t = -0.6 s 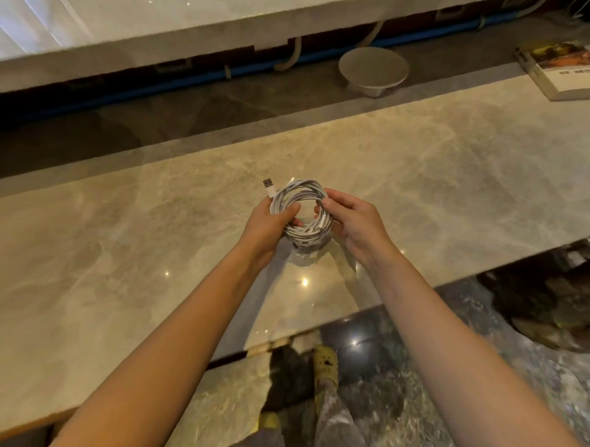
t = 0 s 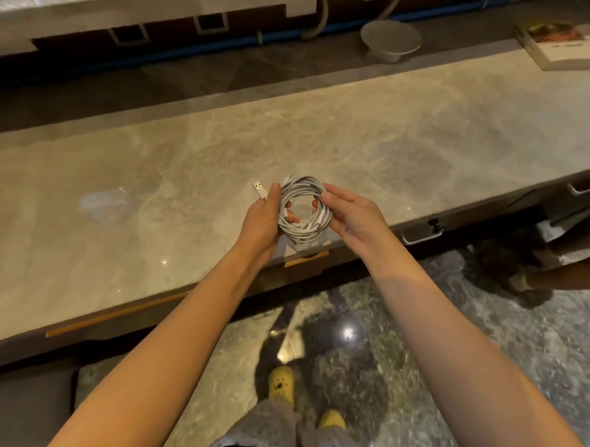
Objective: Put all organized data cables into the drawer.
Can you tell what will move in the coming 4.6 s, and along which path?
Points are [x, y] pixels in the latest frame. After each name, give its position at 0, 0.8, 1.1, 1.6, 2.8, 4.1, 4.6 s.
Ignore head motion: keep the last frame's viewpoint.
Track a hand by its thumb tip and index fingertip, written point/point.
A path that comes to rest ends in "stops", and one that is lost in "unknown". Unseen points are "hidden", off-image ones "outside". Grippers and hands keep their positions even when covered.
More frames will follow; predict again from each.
bundle of coiled white data cables: [303, 209] [189, 334] [116, 303] [110, 303] [146, 373] [113, 396] [113, 396]
wood-edged drawer with metal handle: [198, 302] [198, 302] [198, 302] [207, 302] [200, 392] [194, 372] [199, 332]
left hand: [275, 183]/[296, 195] [180, 276]/[195, 280] [117, 265]/[133, 270] [120, 261]/[135, 267] [176, 304]/[191, 302] [200, 372]/[195, 351] [170, 357]/[145, 347]
right hand: [320, 197]/[317, 187] [224, 271]/[220, 264] [233, 313]/[232, 313] [229, 302]/[221, 302] [229, 373]/[261, 366] [248, 351]/[245, 345] [271, 312]/[263, 314]

